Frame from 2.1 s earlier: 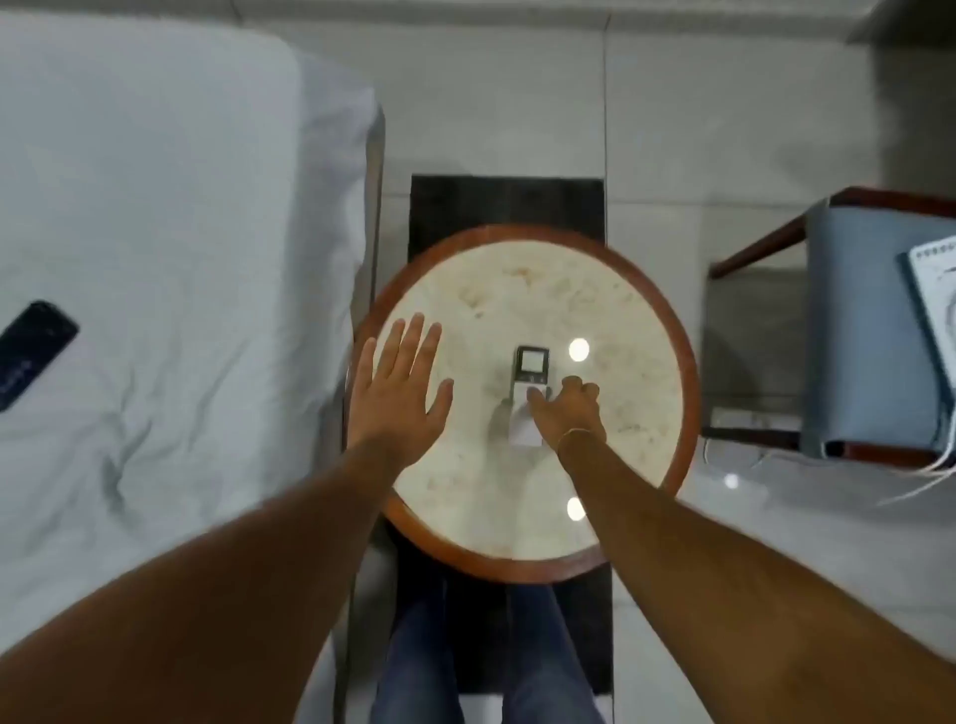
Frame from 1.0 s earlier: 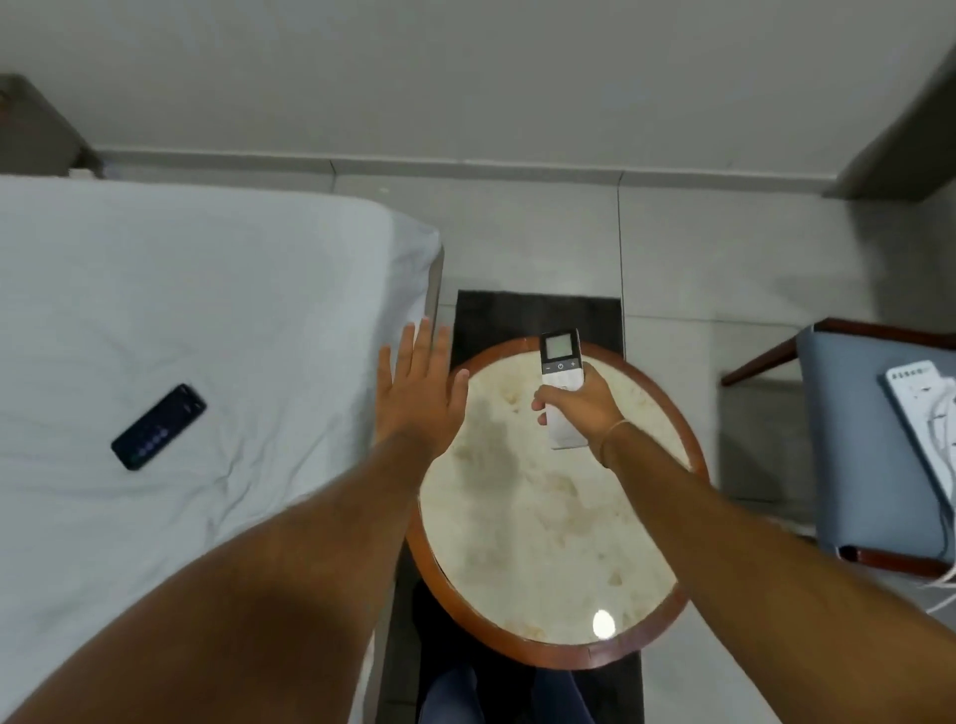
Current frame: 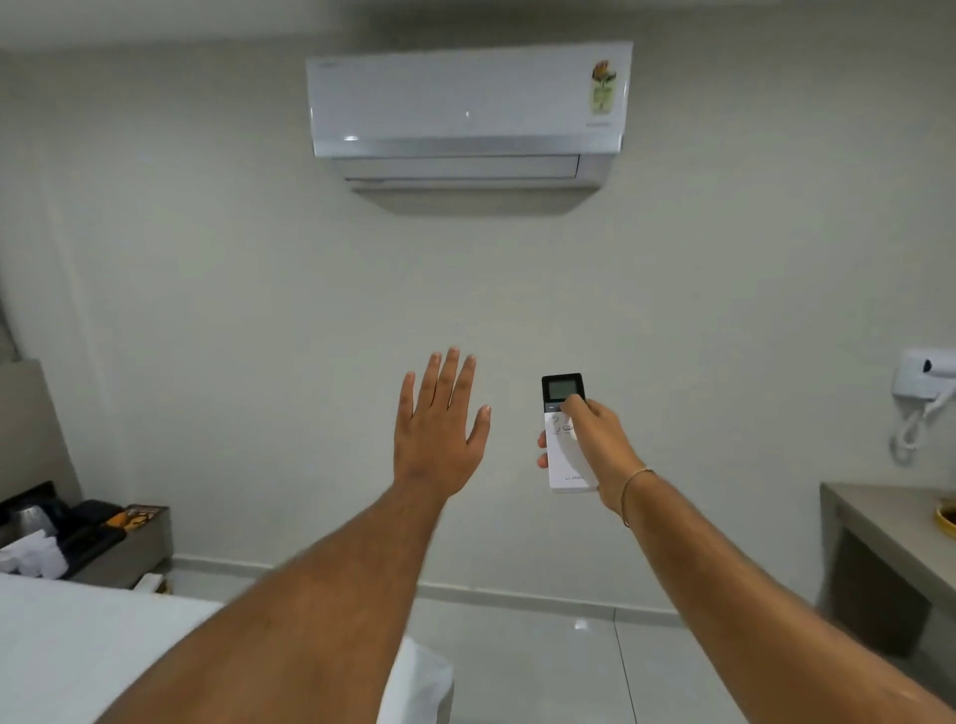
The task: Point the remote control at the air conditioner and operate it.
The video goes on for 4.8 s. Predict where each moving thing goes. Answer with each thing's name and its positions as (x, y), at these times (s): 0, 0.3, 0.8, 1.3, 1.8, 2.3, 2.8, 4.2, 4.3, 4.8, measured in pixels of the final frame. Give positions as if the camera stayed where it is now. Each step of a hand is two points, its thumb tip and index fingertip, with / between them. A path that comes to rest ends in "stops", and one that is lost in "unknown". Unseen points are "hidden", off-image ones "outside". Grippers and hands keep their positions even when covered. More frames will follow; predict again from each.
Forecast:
white air conditioner remote with black display: (568, 431) (578, 392) (588, 372) (592, 346) (593, 333) (596, 331) (597, 332) (593, 339) stops
left hand: (479, 405)/(464, 355) (484, 364)/(464, 312) (484, 358)/(464, 303) (480, 340)/(460, 285) (482, 327)/(462, 272) (479, 320)/(457, 263) (482, 317)/(460, 260) (478, 314)/(453, 266) (481, 313)/(456, 263) (482, 312)/(459, 260)
right hand: (567, 410)/(554, 418) (576, 370)/(561, 380) (583, 344)/(570, 357) (588, 322)/(575, 335) (592, 301)/(574, 313) (593, 301)/(576, 312) (587, 300)/(574, 314) (589, 328)/(573, 326) stops

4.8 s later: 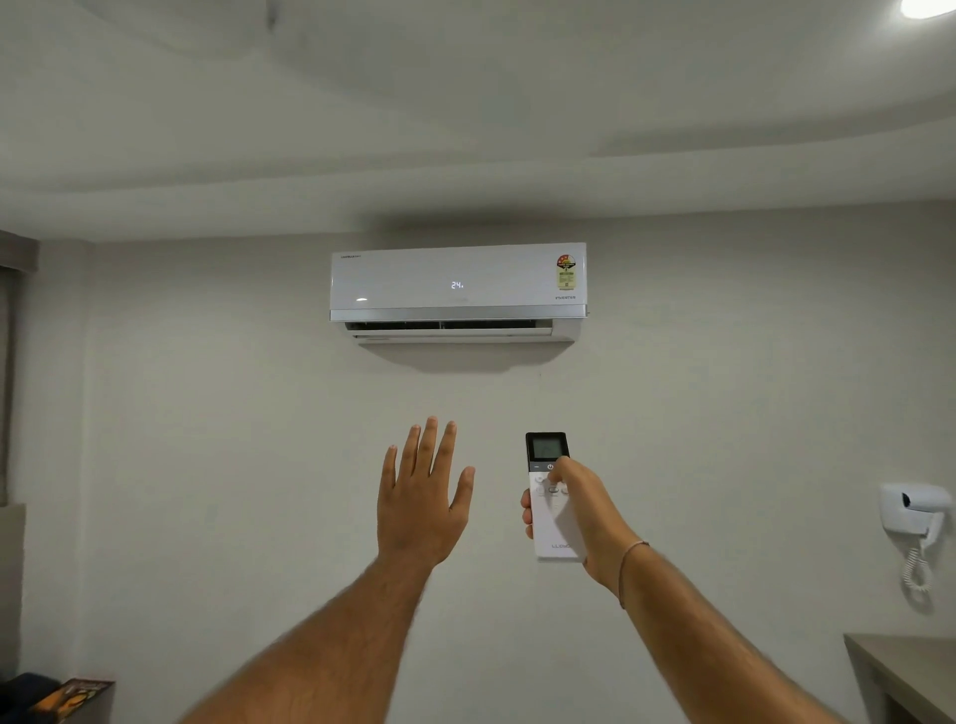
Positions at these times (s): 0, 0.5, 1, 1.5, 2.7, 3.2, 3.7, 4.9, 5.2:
white air conditioner remote with black display: (554, 496) (549, 494) (546, 497) (548, 498) (543, 500) stops
right hand: (547, 488)/(535, 484) (545, 486)/(528, 481) (542, 489)/(524, 486) (541, 488)/(525, 488) (538, 492)/(520, 491) (533, 490)/(514, 500) (535, 489)/(516, 495) stops

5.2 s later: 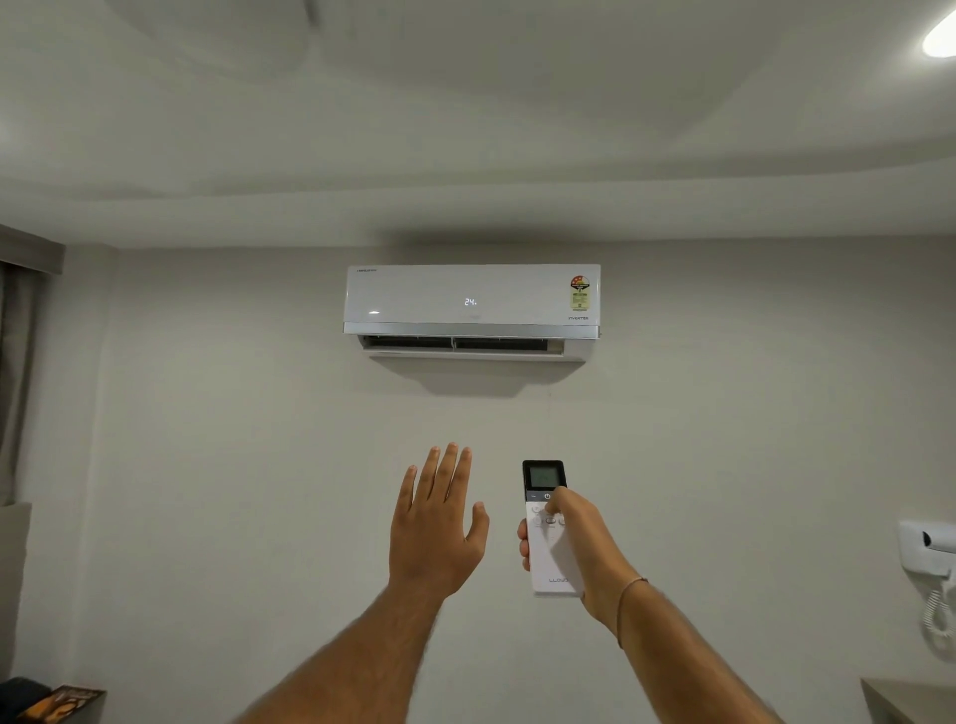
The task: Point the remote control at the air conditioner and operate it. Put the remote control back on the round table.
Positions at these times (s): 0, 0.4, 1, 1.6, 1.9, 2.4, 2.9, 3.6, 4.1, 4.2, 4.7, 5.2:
white air conditioner remote with black display: (551, 527) (554, 531) (554, 531) (554, 532) (555, 533) (555, 529) (552, 525) outside outside outside outside outside
left hand: (476, 506)/(462, 451) (478, 505)/(465, 451) (477, 506)/(463, 451) (479, 505)/(464, 452) (478, 507)/(463, 453) (478, 500)/(463, 448) (476, 498)/(461, 446) outside/(467, 674) outside outside outside outside
right hand: (543, 515)/(529, 513) (544, 516)/(531, 516) (546, 521)/(530, 520) (545, 521)/(530, 521) (548, 521)/(531, 525) (547, 503)/(531, 518) (546, 499)/(531, 509) outside outside outside outside outside

